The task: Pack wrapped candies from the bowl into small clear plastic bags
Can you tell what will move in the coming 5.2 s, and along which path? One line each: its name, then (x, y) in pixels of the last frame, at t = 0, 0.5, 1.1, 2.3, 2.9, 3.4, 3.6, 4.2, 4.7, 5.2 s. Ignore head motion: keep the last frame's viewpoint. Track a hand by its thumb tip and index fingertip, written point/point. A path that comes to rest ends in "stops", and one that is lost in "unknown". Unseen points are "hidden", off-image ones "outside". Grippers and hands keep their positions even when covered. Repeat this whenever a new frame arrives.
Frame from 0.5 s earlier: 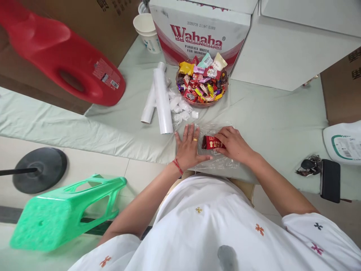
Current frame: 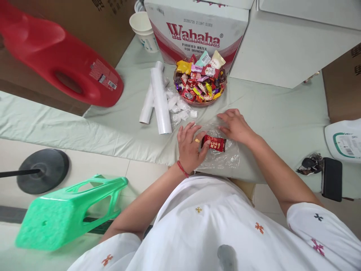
clear plastic wrap piece: (217, 148) (217, 151) (212, 154) (211, 145) (219, 142) (219, 143) (215, 143) (208, 145) (210, 144) (217, 138)
left hand: (210, 141)/(207, 132) (211, 139)/(210, 119) (203, 154)/(207, 149) (210, 152)/(209, 150) (204, 147)/(217, 142) (205, 148)/(217, 143) (207, 148)/(218, 144) (201, 149)/(198, 147) (210, 143)/(208, 146) (212, 148)/(213, 136)
right hand: (218, 129)/(215, 118) (217, 137)/(213, 138) (221, 151)/(213, 146) (218, 140)/(216, 142) (234, 132)/(231, 130) (231, 137)/(232, 138) (219, 137)/(220, 139) (207, 153)/(209, 137) (208, 153)/(207, 137) (214, 158)/(212, 139)

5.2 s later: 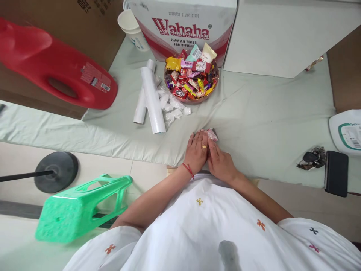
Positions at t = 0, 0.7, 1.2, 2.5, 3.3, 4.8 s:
red candy packet: (211, 135) (215, 141) (278, 137) hidden hidden hidden
clear plastic wrap piece: (211, 135) (215, 140) (278, 137) hidden hidden hidden
clear plastic wrap piece: hidden hidden hidden (206, 152) (219, 157) (222, 145)
left hand: (207, 146)/(208, 133) (208, 141)/(209, 138) (204, 154)/(205, 155) (201, 156)/(200, 158) (206, 164)/(206, 167) (199, 154)/(199, 155)
right hand: (209, 155)/(206, 136) (207, 148)/(208, 142) (278, 136)/(284, 137) (222, 148)/(212, 143) (222, 148)/(222, 149) (224, 145)/(226, 146)

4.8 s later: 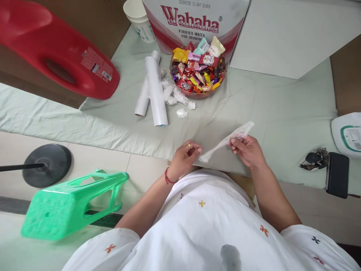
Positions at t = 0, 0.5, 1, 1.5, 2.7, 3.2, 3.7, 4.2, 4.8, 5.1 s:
clear plastic wrap piece: (227, 141) (219, 150) (220, 148) (227, 144) (229, 146) (228, 142) (224, 141) (218, 143) (216, 146) (221, 152)
left hand: (203, 149)/(202, 151) (221, 146)/(216, 146) (218, 145)/(212, 146) (215, 145)/(211, 147) (211, 129)/(212, 135) (221, 133)/(218, 142) (202, 126)/(204, 137) (196, 121)/(195, 132) (194, 126)/(193, 133) (198, 136)/(199, 140)
right hand: (229, 140)/(230, 142) (218, 146)/(220, 148) (227, 139)/(225, 141) (236, 128)/(235, 135) (246, 129)/(243, 136) (248, 130)/(245, 136) (252, 131)/(249, 136) (243, 126)/(245, 133) (233, 146)/(237, 136) (252, 142)/(252, 139)

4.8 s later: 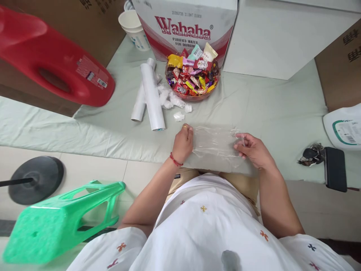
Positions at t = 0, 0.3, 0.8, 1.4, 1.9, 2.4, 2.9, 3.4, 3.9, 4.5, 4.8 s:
clear plastic wrap piece: (215, 145) (220, 150) (217, 146) (209, 137) (209, 138) (212, 137) (206, 144) stops
bunch of yellow, red and purple candies: hidden hidden hidden hidden hidden hidden hidden (200, 75) (211, 129) (216, 144) (207, 137)
left hand: (192, 128)/(192, 135) (197, 137)/(198, 142) (198, 141)/(199, 144) (202, 139)/(204, 130) (202, 142)/(195, 126) (203, 143)/(196, 126) (202, 143)/(196, 127) (202, 142)/(196, 127) (202, 143)/(196, 127) (203, 142)/(199, 127) (202, 142)/(199, 128)
right hand: (232, 146)/(235, 136) (250, 141)/(250, 138) (211, 129)/(210, 130) (195, 110)/(190, 107) (223, 152)/(226, 135) (211, 90)/(215, 81) (184, 86)/(189, 81) (195, 77)/(196, 75) (210, 126)/(214, 120) (216, 142)/(220, 142) (205, 135)/(208, 125)

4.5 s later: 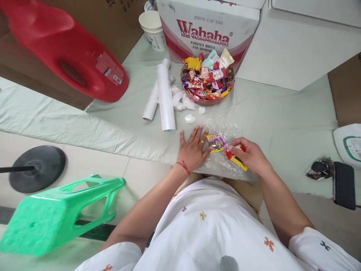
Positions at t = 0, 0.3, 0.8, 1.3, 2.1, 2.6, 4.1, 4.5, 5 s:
clear plastic wrap piece: (221, 152) (221, 152) (221, 152) (224, 151) (224, 151) (232, 149) (229, 151) (225, 153) (220, 144)
bunch of yellow, red and purple candies: (225, 149) (215, 141) (216, 140) (216, 141) (216, 142) (216, 142) (223, 145) (222, 145) (220, 141)
left hand: (212, 147)/(208, 131) (211, 146)/(209, 132) (208, 147)/(207, 132) (203, 145)/(204, 136) (200, 130)/(198, 126) (212, 128)/(207, 119) (226, 140)/(227, 141) (224, 138)/(233, 129) (222, 136)/(227, 132)
right hand: (226, 148)/(229, 148) (214, 139)/(217, 130) (228, 131)/(228, 126) (228, 143)/(225, 138) (203, 169)/(202, 171) (221, 167)/(221, 170) (232, 138)/(232, 141) (235, 137)/(234, 139) (219, 147)/(215, 143)

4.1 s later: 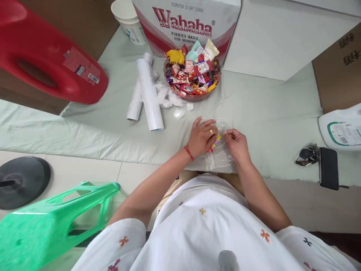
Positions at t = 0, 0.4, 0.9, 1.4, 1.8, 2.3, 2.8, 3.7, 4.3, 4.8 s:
clear plastic wrap piece: (218, 147) (216, 148) (211, 138) (207, 131) (205, 133) (207, 137) (210, 149) (212, 149) (210, 149) (208, 147)
bunch of yellow, red and purple candies: (214, 141) (213, 141) (211, 137) (208, 133) (206, 133) (208, 136) (209, 138) (207, 140) (206, 139) (204, 138)
left hand: (217, 135)/(219, 136) (214, 133)/(223, 123) (213, 131)/(218, 127) (212, 124)/(209, 120) (198, 122)/(198, 119) (206, 139)/(211, 137) (206, 141)/(211, 140) (206, 141)/(211, 138) (205, 139)/(208, 135) (187, 130)/(191, 127)
right hand: (222, 132)/(223, 136) (225, 132)/(225, 134) (210, 143)/(205, 139) (203, 150)/(199, 141) (205, 150)/(198, 139) (206, 165)/(198, 156) (227, 150)/(217, 149) (206, 128)/(201, 130) (211, 141)/(201, 138) (205, 144)/(200, 133)

